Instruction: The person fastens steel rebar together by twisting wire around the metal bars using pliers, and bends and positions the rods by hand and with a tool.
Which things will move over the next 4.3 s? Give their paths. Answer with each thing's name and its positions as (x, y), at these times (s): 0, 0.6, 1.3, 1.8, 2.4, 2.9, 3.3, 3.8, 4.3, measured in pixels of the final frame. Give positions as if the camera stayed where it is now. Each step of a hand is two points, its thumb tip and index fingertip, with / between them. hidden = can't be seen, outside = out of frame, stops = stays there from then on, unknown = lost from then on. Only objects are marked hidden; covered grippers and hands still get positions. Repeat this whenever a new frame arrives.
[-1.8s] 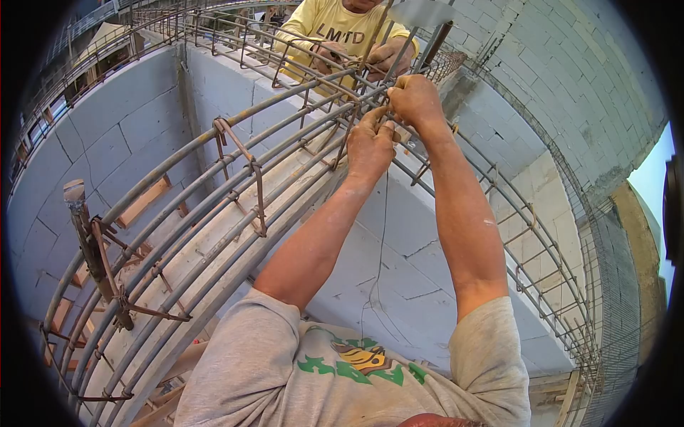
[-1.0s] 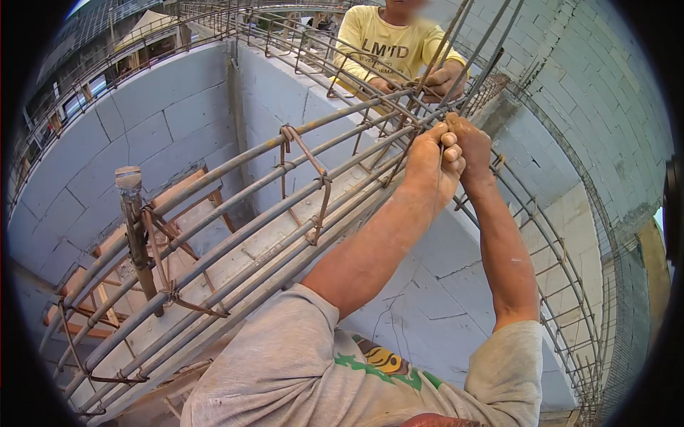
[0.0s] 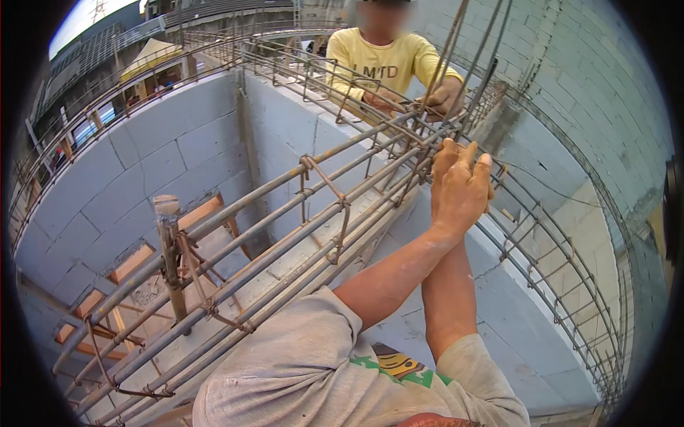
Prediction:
rusty steel pincer pliers: (172, 262) (172, 262) (172, 262) (172, 262) (173, 257) (113, 115) (507, 218) (479, 196) (478, 174)
thin tie wire: (524, 173) (446, 190) (437, 172) (444, 188) (431, 214) (419, 236) (408, 255) (403, 263) (399, 268)
left hand: (483, 161)/(479, 162) (438, 158)/(453, 160) (435, 175)/(433, 160) (439, 187)/(443, 179) (427, 190)/(432, 182) stops
right hand: (448, 156)/(442, 164) (444, 148)/(433, 155) (444, 143)/(451, 144) (448, 125)/(456, 130) (163, 277)/(210, 253) (96, 56)/(129, 74) (518, 185)/(491, 171) (464, 204)/(472, 204) (493, 197)/(502, 178)

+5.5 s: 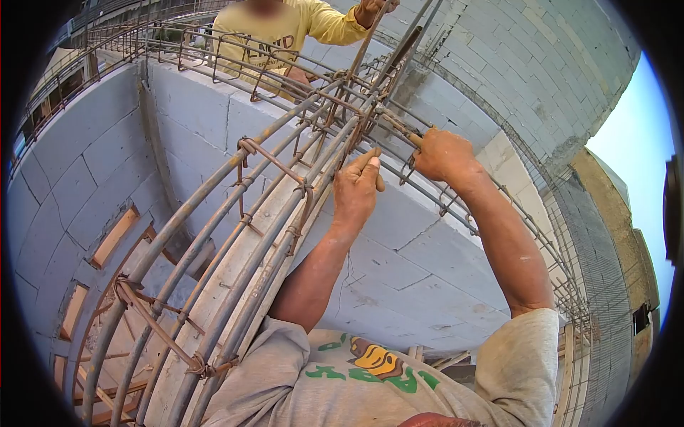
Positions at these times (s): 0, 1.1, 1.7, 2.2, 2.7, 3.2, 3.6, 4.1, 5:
rusty steel pincer pliers: (415, 137) (381, 170) (387, 169) (378, 170) (379, 174) (382, 173) (392, 168) (381, 166) (386, 173)
thin tie wire: (351, 248) (373, 234) (414, 258) (396, 253) (398, 247) (385, 256) (426, 238) (402, 261) (403, 252)
left hand: (376, 159)/(378, 151) (400, 137)/(402, 148) (387, 129)/(412, 143) (406, 138)/(372, 158) (383, 131)/(398, 145) (399, 133)/(391, 166) (387, 124)/(412, 134) (401, 132)/(387, 165) (379, 125)/(401, 138)
right hand: (423, 155)/(431, 152) (380, 196)/(396, 190) (412, 194)/(380, 207) (371, 210)/(371, 210) (393, 186)/(366, 207) (379, 213)/(384, 203) (413, 185)/(379, 199) (375, 207)/(378, 204) (393, 187)/(378, 208)

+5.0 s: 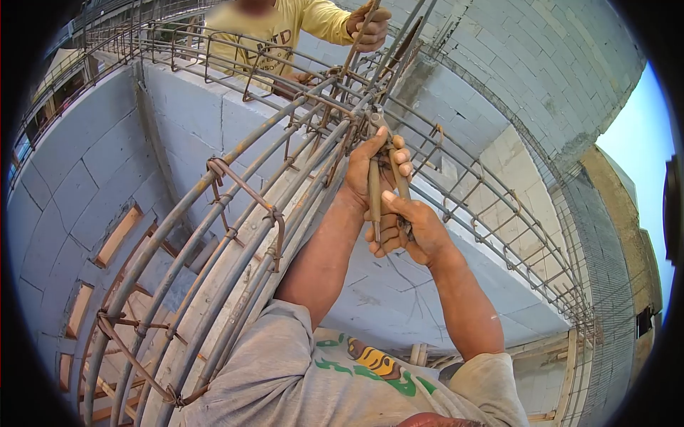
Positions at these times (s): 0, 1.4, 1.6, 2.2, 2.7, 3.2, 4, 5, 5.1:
rusty steel pincer pliers: (385, 176) (379, 170) (382, 171) (384, 175) (395, 170) (381, 177) (430, 192) (558, 219) (539, 225)
thin tie wire: (398, 267) (388, 271) (396, 283) (374, 251) (401, 257) (389, 257) (430, 158) (392, 226) (386, 224)
left hand: (375, 127)/(398, 142) (385, 125)/(388, 159) (372, 122)/(391, 157) (392, 131)/(393, 149) (393, 120)/(393, 141) (389, 127)/(388, 150) (429, 159)/(426, 159) (407, 166)/(402, 172) (402, 167)/(396, 173)
right hand: (388, 197)/(372, 218) (367, 213)/(379, 207) (374, 211)/(386, 208) (374, 209)/(381, 203) (392, 206)/(393, 203) (373, 215)/(385, 197) (422, 216)/(422, 210) (557, 195)/(544, 212) (540, 198)/(530, 217)

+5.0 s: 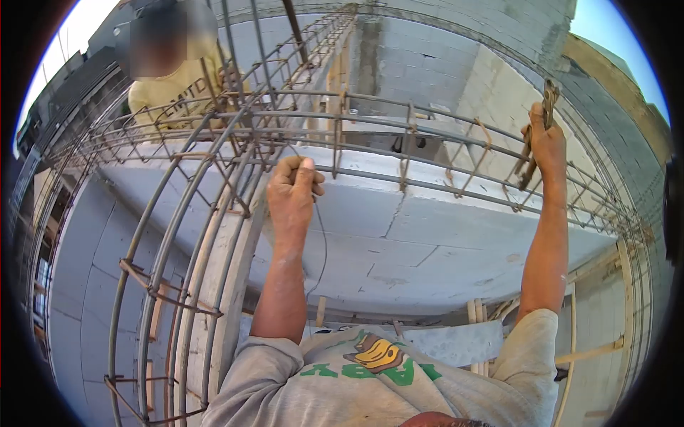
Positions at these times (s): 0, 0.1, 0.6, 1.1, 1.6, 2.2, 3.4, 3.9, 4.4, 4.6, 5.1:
rusty steel pincer pliers: (539, 137) (515, 154) (435, 128) stops
thin tie wire: (323, 230) (317, 228) (310, 227) (318, 155) stops
bent steel rebar rod: (264, 59) (264, 59) (264, 59) (263, 72) (265, 85) (265, 86) (355, 54) (299, 54) (242, 62) (240, 66) (250, 72)
left hand: (309, 160)/(312, 166) (306, 162)/(309, 169) (297, 162)/(297, 167) (319, 151)/(317, 154) (319, 152)/(316, 156) stops
right hand: (532, 101)/(528, 128) (513, 114)/(514, 141) (506, 122)/(525, 118) (251, 42)/(278, 51) (241, 22)/(250, 41) (241, 15)/(248, 39) unknown

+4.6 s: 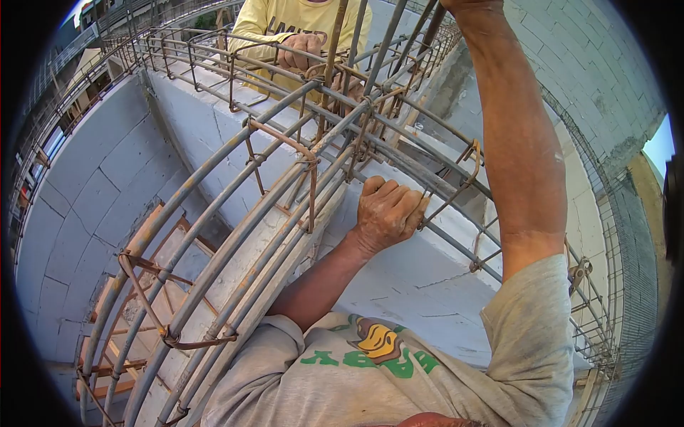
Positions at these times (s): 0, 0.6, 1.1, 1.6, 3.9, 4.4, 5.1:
thin tie wire: (423, 197) (423, 198) (423, 197) (421, 198) hidden hidden (522, 254)
bent steel rebar rod: (406, 53) (400, 63) (399, 59) (401, 62) hidden hidden (399, 69)

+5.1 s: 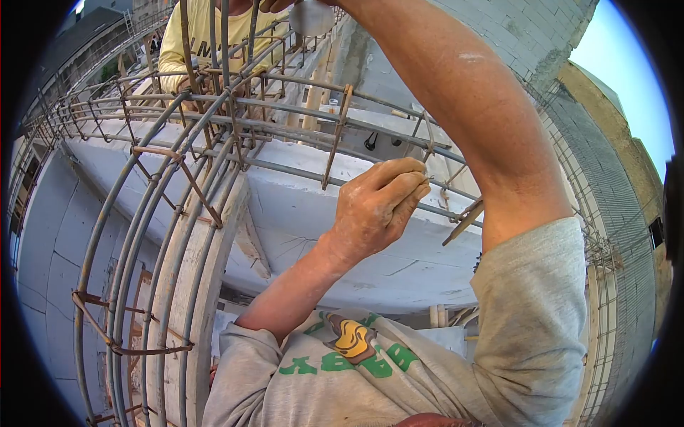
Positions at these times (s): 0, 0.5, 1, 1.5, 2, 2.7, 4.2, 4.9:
rusty steel pincer pliers: (470, 219) (470, 219) (470, 219) (470, 219) (519, 200) (526, 234) (548, 178) hidden
thin tie wire: (427, 171) (367, 143) (292, 70) outside outside outside outside (288, 102)
bent steel rebar rod: (251, 51) (257, 5) (223, 13) (237, 7) outside outside outside (261, 28)
left hand: (421, 188)/(420, 180) (316, 11)/(313, 23) outside outside outside outside outside outside
right hand: outside outside outside (580, 136)/(594, 124) (511, 207)/(501, 221) (473, 238)/(472, 240) (539, 160)/(537, 180) (512, 22)/(499, 22)

